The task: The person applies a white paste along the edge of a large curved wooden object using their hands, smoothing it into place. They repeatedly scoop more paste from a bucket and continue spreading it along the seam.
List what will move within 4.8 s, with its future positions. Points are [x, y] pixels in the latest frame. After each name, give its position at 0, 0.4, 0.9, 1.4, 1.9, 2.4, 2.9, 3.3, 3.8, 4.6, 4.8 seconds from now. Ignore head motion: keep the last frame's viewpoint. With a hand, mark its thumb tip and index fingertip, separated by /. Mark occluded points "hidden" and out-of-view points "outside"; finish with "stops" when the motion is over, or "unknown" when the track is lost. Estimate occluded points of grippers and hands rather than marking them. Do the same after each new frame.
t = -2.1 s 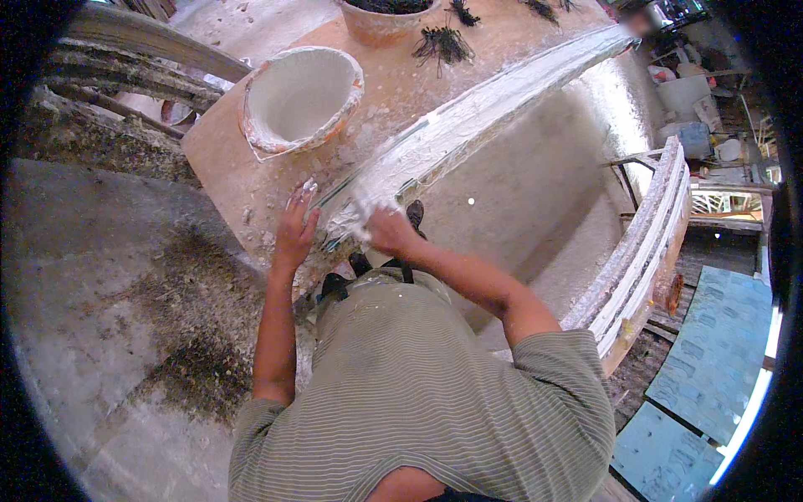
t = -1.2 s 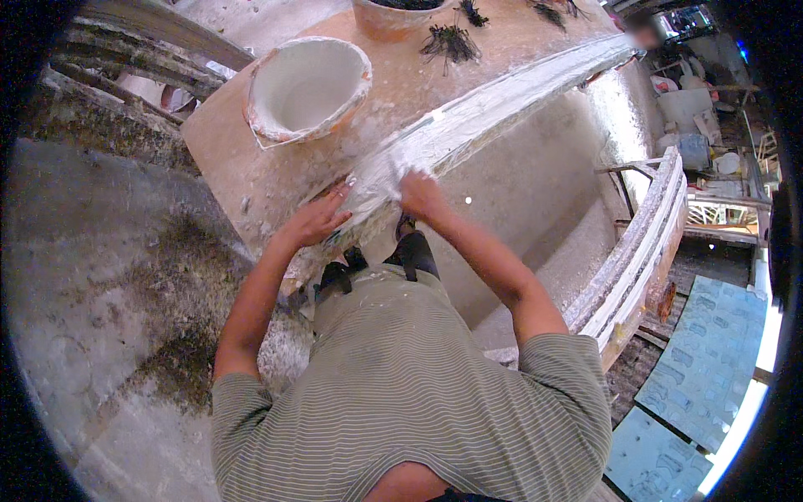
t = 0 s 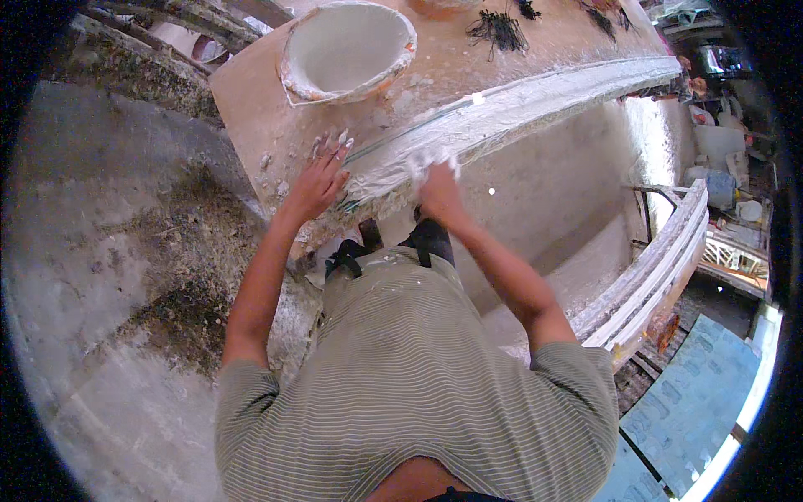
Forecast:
left hand: [346, 175]/[346, 144] [370, 180]/[382, 159] [355, 204]/[368, 187] [471, 143]/[480, 129] [491, 137]/[491, 126] [473, 136]/[472, 114] [460, 151]/[463, 136] [536, 119]/[531, 106] [552, 115]/[546, 103] [517, 134]/[517, 111] [459, 166]/[455, 141]
right hand: [414, 175]/[424, 164] [363, 205]/[373, 204] [445, 155]/[452, 156] [517, 117]/[516, 123] [499, 126]/[511, 120] [503, 119]/[507, 118] [478, 135]/[482, 131] [538, 111]/[541, 110] [567, 99]/[575, 92] [536, 105]/[542, 101] [482, 136]/[489, 108]

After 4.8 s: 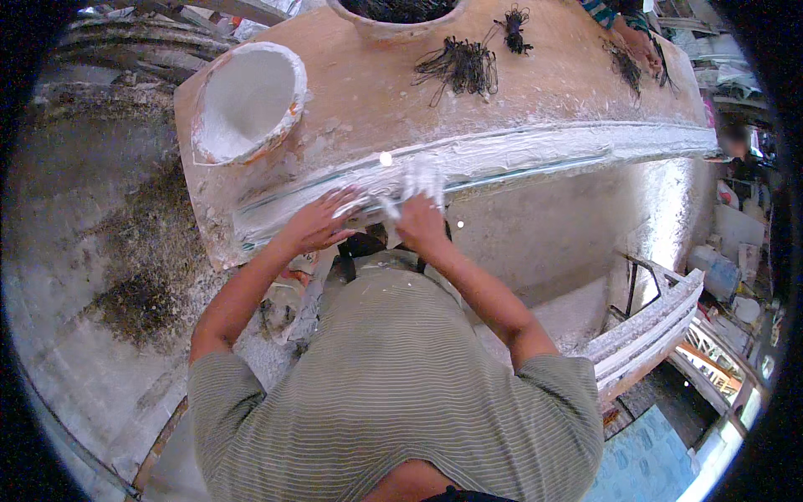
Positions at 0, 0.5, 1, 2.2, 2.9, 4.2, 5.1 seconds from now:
left hand: [353, 232]/[360, 202] [317, 227]/[329, 196] [386, 203]/[401, 171] [370, 218]/[383, 199] [518, 172]/[529, 156] [317, 209]/[307, 182] [357, 209]/[370, 177]
right hand: [387, 204]/[408, 171] [454, 174]/[470, 174] [487, 168]/[507, 170] [503, 174]/[518, 166] [546, 163]/[551, 163] [431, 194]/[446, 185] [470, 162]/[485, 159]

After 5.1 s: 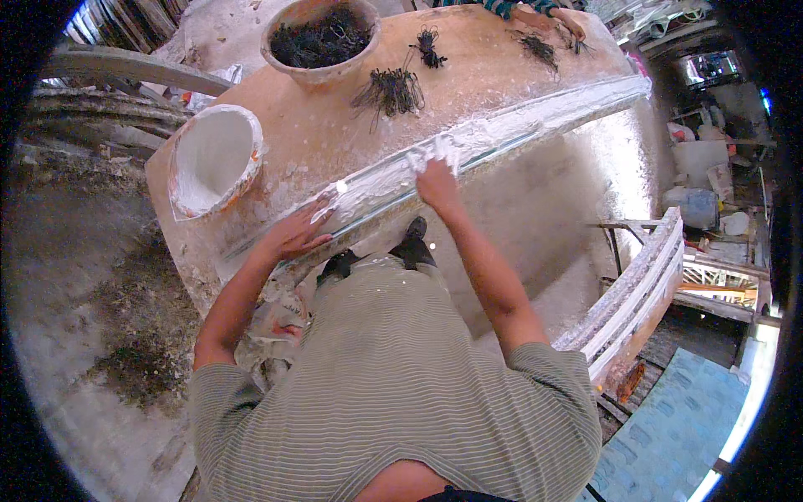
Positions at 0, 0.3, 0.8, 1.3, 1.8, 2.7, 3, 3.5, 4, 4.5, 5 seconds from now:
left hand: [328, 239]/[333, 208] [357, 221]/[362, 188] [351, 249]/[359, 217] [270, 272]/[262, 242] [273, 284]/[274, 259] [358, 220]/[363, 190] [420, 187]/[425, 159] [524, 152]/[523, 131] [470, 186]/[472, 163] [384, 222]/[386, 203] [426, 192]/[426, 179]
right hand: [417, 173]/[430, 167] [391, 185]/[398, 183] [408, 193]/[396, 181] [379, 208]/[393, 200] [309, 262]/[302, 232] [418, 159]/[433, 157] [516, 125]/[520, 127] [527, 134]/[533, 128] [489, 153]/[498, 146] [471, 177]/[474, 168] [442, 184]/[450, 184]

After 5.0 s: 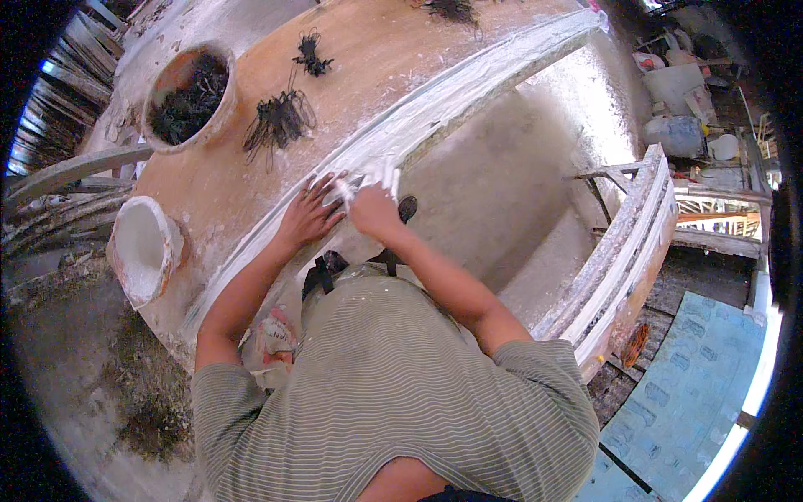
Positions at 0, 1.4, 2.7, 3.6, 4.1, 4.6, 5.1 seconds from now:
left hand: [340, 217]/[340, 200] [307, 238]/[297, 212] [445, 129]/[439, 117] [516, 82]/[505, 78] [539, 62]/[529, 54] [563, 58]/[558, 48] [534, 77]/[526, 65]
right hand: [354, 204]/[367, 199] [351, 198]/[359, 185] [449, 115]/[453, 119] [512, 82]/[517, 81] [550, 50]/[552, 55] [564, 51]/[564, 55] [526, 64]/[530, 50]

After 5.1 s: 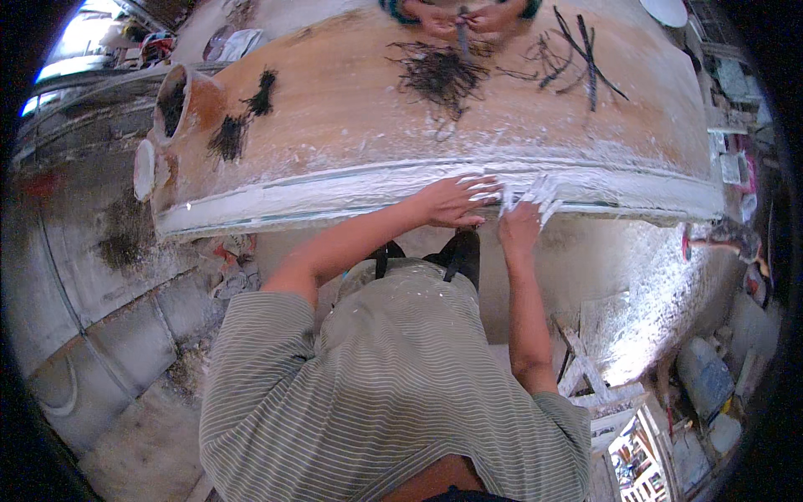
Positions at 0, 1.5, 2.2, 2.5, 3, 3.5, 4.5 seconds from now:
left hand: [483, 222]/[498, 198] [246, 227]/[257, 199] [257, 231]/[269, 214] [245, 229]/[255, 212] [267, 224]/[281, 211] [311, 219]/[325, 204] [466, 212]/[481, 182]
right hand: [508, 195]/[537, 180] [275, 211]/[291, 207] [286, 220]/[295, 214] [341, 203]/[359, 198] [298, 212]/[320, 188] [360, 198]/[377, 196] [503, 192]/[513, 191]

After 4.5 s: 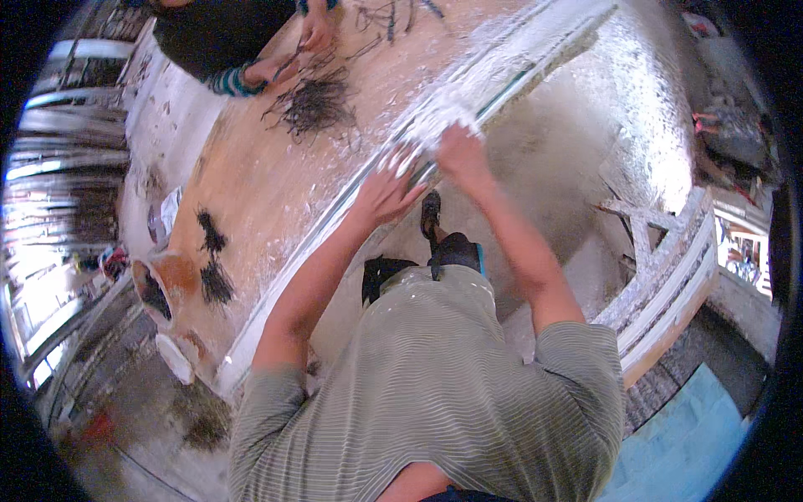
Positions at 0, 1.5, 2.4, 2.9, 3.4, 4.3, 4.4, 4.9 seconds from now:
left hand: [425, 186]/[416, 153] [348, 258]/[341, 223] [524, 87]/[512, 62] [467, 159]/[461, 127] [378, 238]/[364, 211] [466, 153]/[462, 125] [465, 161]/[463, 131] [362, 261]/[359, 233]
right hand: [442, 144]/[450, 136] [378, 185]/[394, 176] [525, 63]/[530, 57] [504, 71]/[516, 67] [428, 141]/[441, 121] [493, 56]/[498, 49] [515, 52]/[525, 47] [429, 187]/[432, 173]

